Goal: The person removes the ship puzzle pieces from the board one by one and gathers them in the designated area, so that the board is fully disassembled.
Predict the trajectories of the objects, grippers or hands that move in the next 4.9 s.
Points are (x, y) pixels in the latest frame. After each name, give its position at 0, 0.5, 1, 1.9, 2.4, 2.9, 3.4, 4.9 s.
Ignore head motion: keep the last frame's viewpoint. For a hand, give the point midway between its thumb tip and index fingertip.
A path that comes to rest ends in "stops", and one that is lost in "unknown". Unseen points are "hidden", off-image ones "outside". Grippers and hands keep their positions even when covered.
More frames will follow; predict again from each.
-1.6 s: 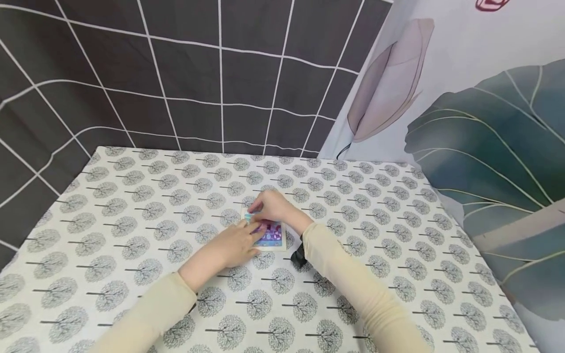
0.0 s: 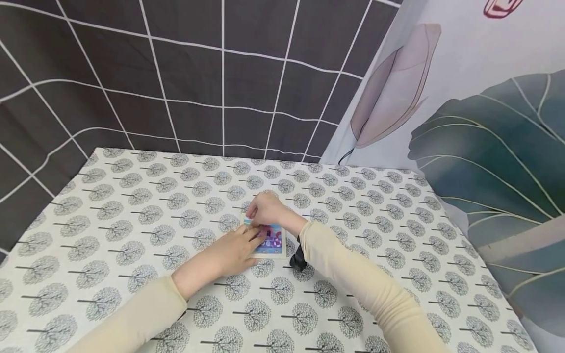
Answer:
turquoise and white puzzle piece: (248, 222) (249, 220) (248, 220) (263, 221) (281, 221) (292, 222) stops
right hand: (251, 224) (251, 224) (250, 222) (268, 219) (286, 221) (296, 222) stops

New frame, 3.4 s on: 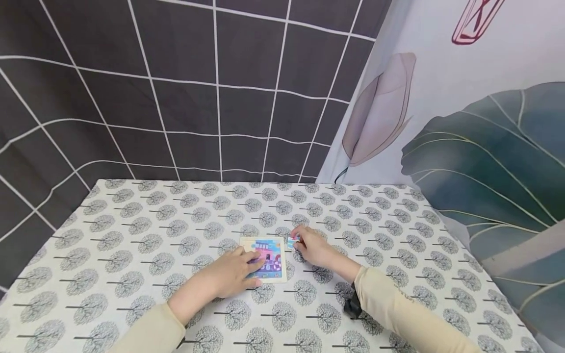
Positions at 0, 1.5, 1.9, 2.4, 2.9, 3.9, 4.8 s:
right hand: (296, 243) (294, 243) (296, 234) (273, 238) (259, 246) (261, 248) (260, 242)

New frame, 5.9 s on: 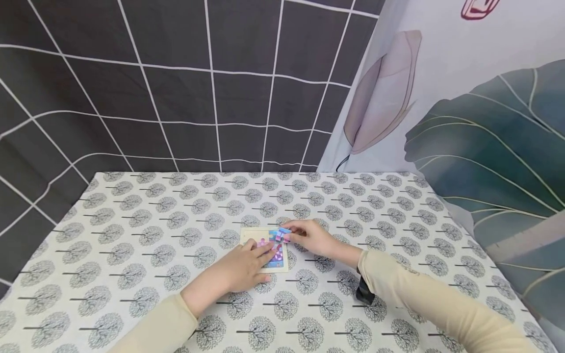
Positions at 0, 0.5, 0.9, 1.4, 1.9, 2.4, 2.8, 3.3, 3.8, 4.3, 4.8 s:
blue and pink puzzle piece: (280, 235) (300, 236) (309, 235) (313, 233) stops
right hand: (286, 235) (305, 237) (314, 237) (317, 233) (318, 231) (317, 231) (317, 232) (319, 234) (308, 229) (295, 231) (277, 238)

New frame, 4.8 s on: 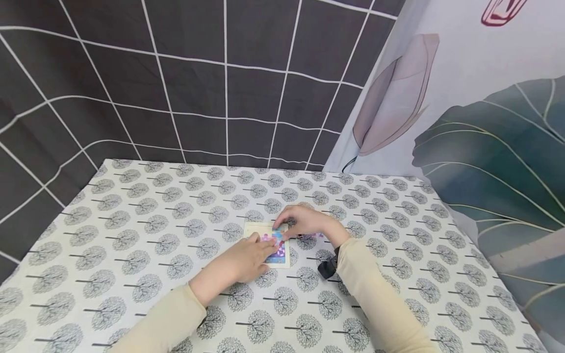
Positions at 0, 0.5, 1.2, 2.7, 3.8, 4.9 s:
light blue puzzle piece: (278, 233) (277, 231) (277, 232) (300, 221) (340, 232) (338, 230)
left hand: (278, 258) (277, 257) (263, 271) unknown
right hand: (281, 234) (277, 238) (277, 237) (298, 225) (339, 235) (338, 231)

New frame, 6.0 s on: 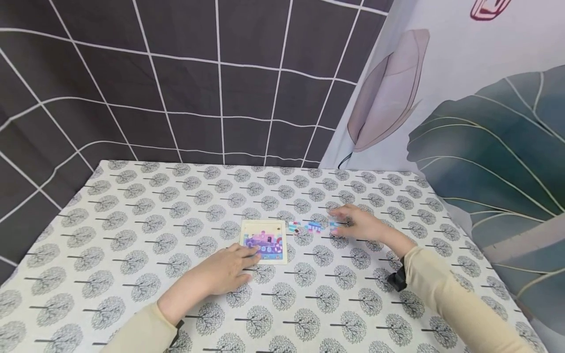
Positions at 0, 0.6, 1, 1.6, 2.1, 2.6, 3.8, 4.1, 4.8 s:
purple and pink puzzle piece: (250, 239) (250, 239) (250, 239) (250, 239) (248, 238) (247, 239) (248, 240) (252, 238) (266, 241)
right hand: (334, 222) (301, 214) (275, 218) (255, 230) (254, 237) (253, 240) (252, 238) (255, 236) (274, 240)

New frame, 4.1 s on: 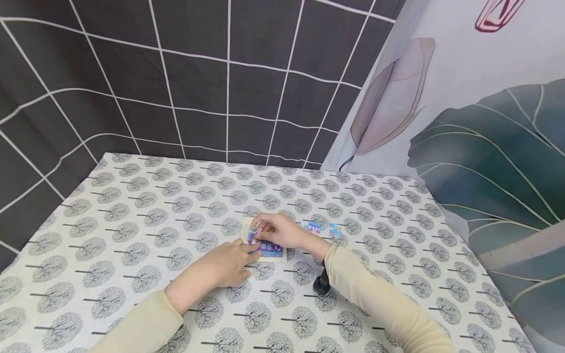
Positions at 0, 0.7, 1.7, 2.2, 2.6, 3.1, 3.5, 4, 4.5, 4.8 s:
purple and pink puzzle piece: (253, 235) (268, 239) (295, 247) stops
left hand: (260, 264) (259, 264) (259, 265) (259, 265) (260, 263) (258, 265) (259, 263) (262, 261) (276, 261) (275, 263)
right hand: (256, 234) (275, 239) (300, 247) (302, 248) (300, 247) (298, 246) (297, 245) (292, 234) (283, 231) (276, 229)

